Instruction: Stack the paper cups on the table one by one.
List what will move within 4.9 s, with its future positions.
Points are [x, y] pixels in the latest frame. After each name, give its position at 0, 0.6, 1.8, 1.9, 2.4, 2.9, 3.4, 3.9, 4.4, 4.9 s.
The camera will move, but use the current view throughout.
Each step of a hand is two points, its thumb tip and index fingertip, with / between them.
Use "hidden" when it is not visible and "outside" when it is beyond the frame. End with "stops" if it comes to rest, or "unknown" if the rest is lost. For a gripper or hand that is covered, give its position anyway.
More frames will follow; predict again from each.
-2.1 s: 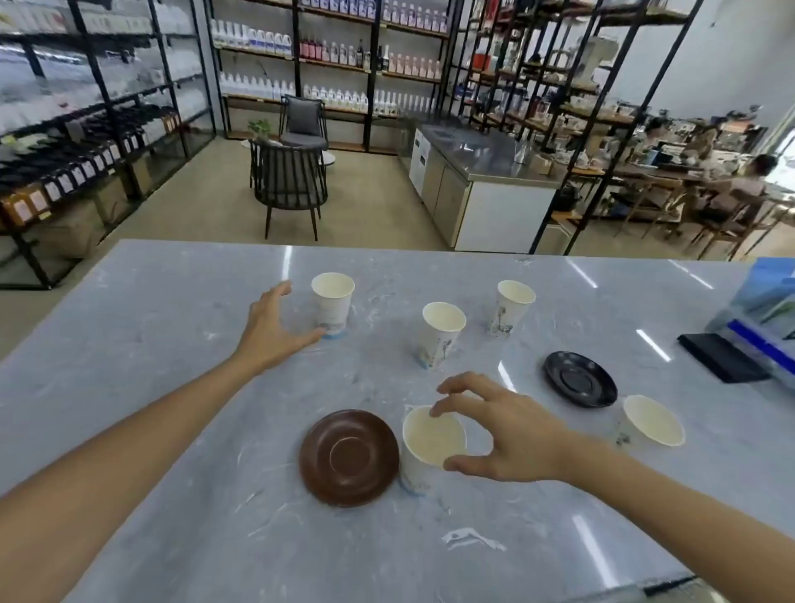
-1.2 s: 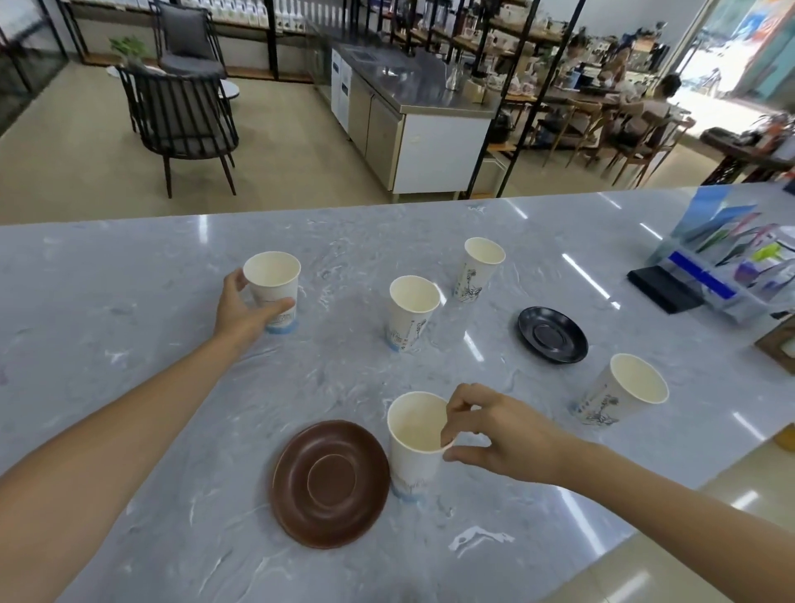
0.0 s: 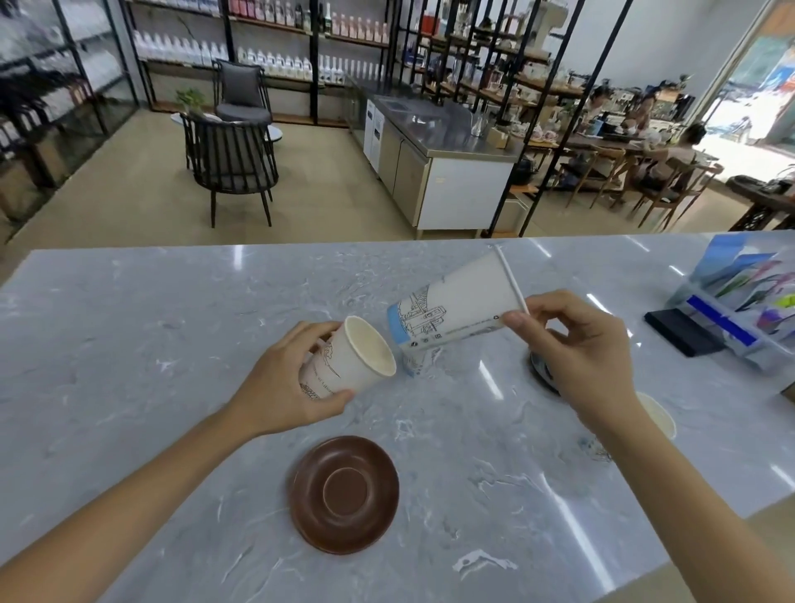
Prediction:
white paper cup with blue base: [345, 361] [353, 370] [403, 383] [405, 387] [422, 405] [487, 369] [538, 346] [528, 341] [489, 349] [480, 346]
white paper cup with blue base: [457, 305] [407, 330] hidden hidden hidden hidden hidden hidden hidden hidden
white paper cup with ink drawing: [420, 359] [420, 359] [420, 359] [420, 359] [458, 342] [513, 303] [523, 299] hidden hidden hidden
left hand: [351, 398]/[344, 328] [369, 402]/[355, 327] [411, 394]/[384, 347] [417, 398]/[383, 354] [429, 413]/[395, 372] [488, 385]/[468, 337] [537, 356]/[512, 307] [526, 350]/[500, 306] [496, 356]/[454, 318] [481, 352]/[458, 318]
right hand: [515, 319]/[516, 314] [441, 354]/[442, 339] [459, 345]/[445, 322] [458, 342]/[445, 329] [488, 334]/[483, 323] [555, 302]/[551, 290] [569, 326]/[555, 309] [553, 312]/[541, 296] [519, 314]/[508, 295] [525, 290]/[521, 282]

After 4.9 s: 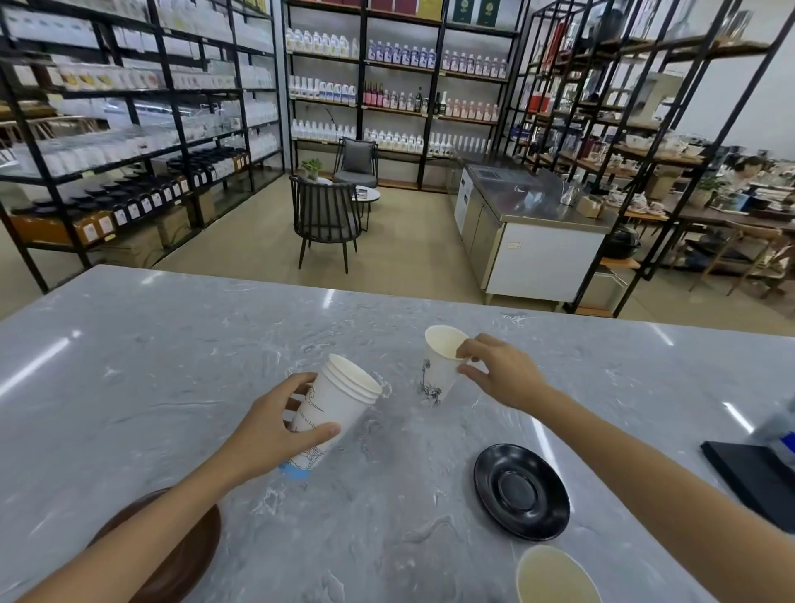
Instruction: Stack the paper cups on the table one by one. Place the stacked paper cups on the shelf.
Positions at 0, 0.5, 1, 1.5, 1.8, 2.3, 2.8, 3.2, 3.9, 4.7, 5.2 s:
white paper cup with blue base: [327, 418] [354, 419] [376, 424] [392, 441] [409, 476] [425, 534] [425, 545] [438, 530] [437, 529] [182, 495] outside
white paper cup with ink drawing: [442, 362] [437, 329] [426, 370] [434, 390] hidden hidden hidden hidden hidden hidden hidden
white paper cup with ink drawing: [555, 579] [555, 579] [555, 579] [555, 579] [555, 579] [555, 579] [595, 537] [554, 479] [497, 483] hidden hidden
left hand: [338, 428]/[327, 379] [361, 429]/[356, 378] [386, 441]/[380, 382] [404, 452]/[402, 397] [414, 495]/[412, 430] [427, 559]/[429, 488] [427, 583]/[433, 504] [445, 580]/[452, 493] [447, 568]/[446, 480] [193, 524]/[167, 456] outside
right hand: [461, 365]/[462, 356] [487, 335]/[488, 320] [461, 401]/[455, 382] [457, 439]/[447, 402] [531, 521]/[519, 485] outside outside/[670, 574] [640, 530]/[628, 509] [525, 555]/[517, 520] [263, 455]/[254, 404] outside

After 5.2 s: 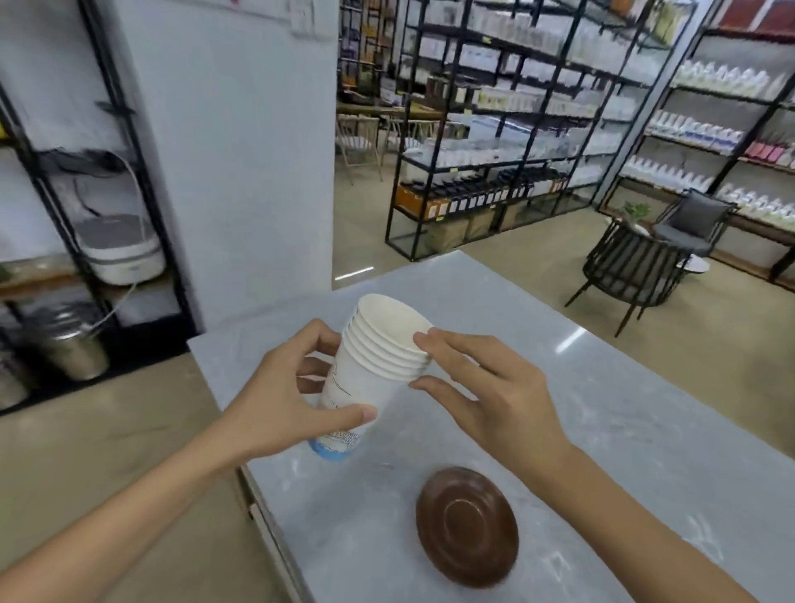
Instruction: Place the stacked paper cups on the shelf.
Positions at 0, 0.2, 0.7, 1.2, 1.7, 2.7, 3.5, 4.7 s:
white paper cup with blue base: [358, 390] [263, 350] [86, 244] outside outside outside outside outside
left hand: [371, 416]/[347, 362] [266, 367]/[245, 321] [78, 247]/[57, 208] outside outside outside outside outside
right hand: [423, 373]/[429, 335] [313, 320]/[317, 281] [117, 205]/[115, 168] [3, 101]/outside outside outside outside outside

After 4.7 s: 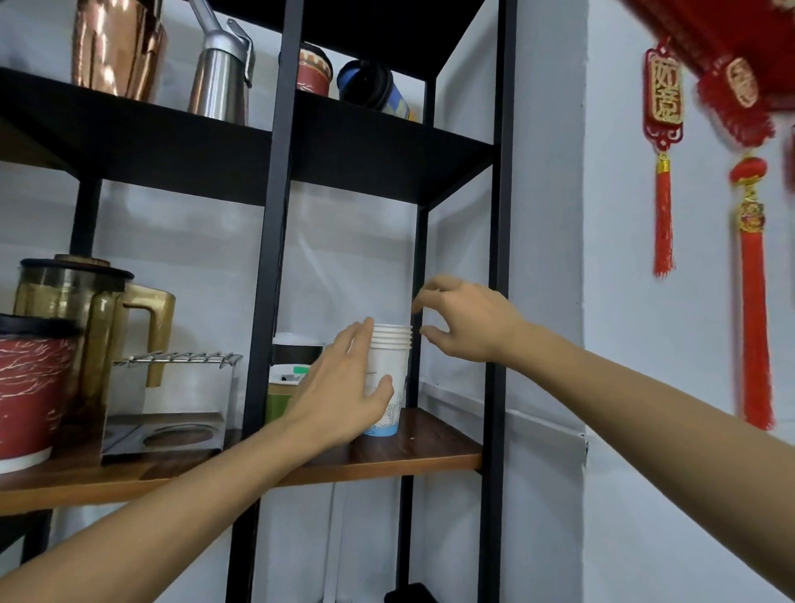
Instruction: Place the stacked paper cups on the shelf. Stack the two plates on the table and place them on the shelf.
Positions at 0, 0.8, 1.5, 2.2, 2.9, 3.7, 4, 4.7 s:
left hand: [390, 372]/[367, 313] [458, 594]/[468, 488] unknown
right hand: [423, 328]/[415, 308] [562, 556]/[560, 489] unknown

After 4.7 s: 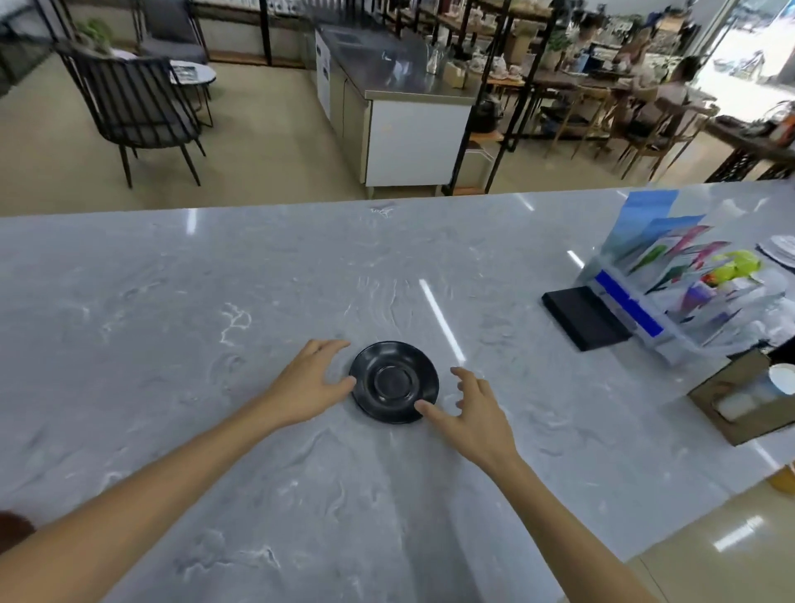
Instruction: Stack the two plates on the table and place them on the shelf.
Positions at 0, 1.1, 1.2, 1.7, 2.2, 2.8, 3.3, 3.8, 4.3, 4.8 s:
black saucer: [393, 382] [383, 383] [375, 382] [304, 412] [126, 506] outside outside outside outside outside
left hand: [353, 381]/[348, 342] [367, 386]/[364, 350] [358, 386]/[354, 347] [282, 422]/[277, 375] [100, 517]/[97, 453] outside outside outside outside outside
right hand: [417, 403]/[450, 368] [388, 391]/[406, 355] [380, 391]/[399, 354] [311, 423]/[335, 373] [135, 518]/[179, 434] outside/[20, 499] outside/[2, 520] outside/[5, 504] outside outside

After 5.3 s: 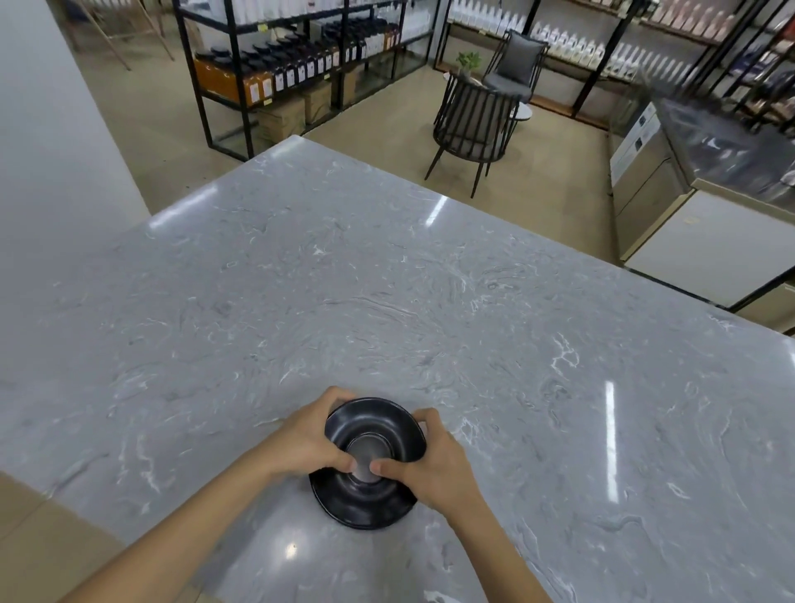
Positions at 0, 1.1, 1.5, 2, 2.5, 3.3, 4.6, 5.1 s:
black saucer: [368, 461] outside outside outside outside outside outside outside
left hand: [357, 473]/[359, 406] outside/[2, 588] outside outside outside unknown
right hand: [369, 471]/[404, 423] outside/[108, 510] outside outside outside outside outside outside

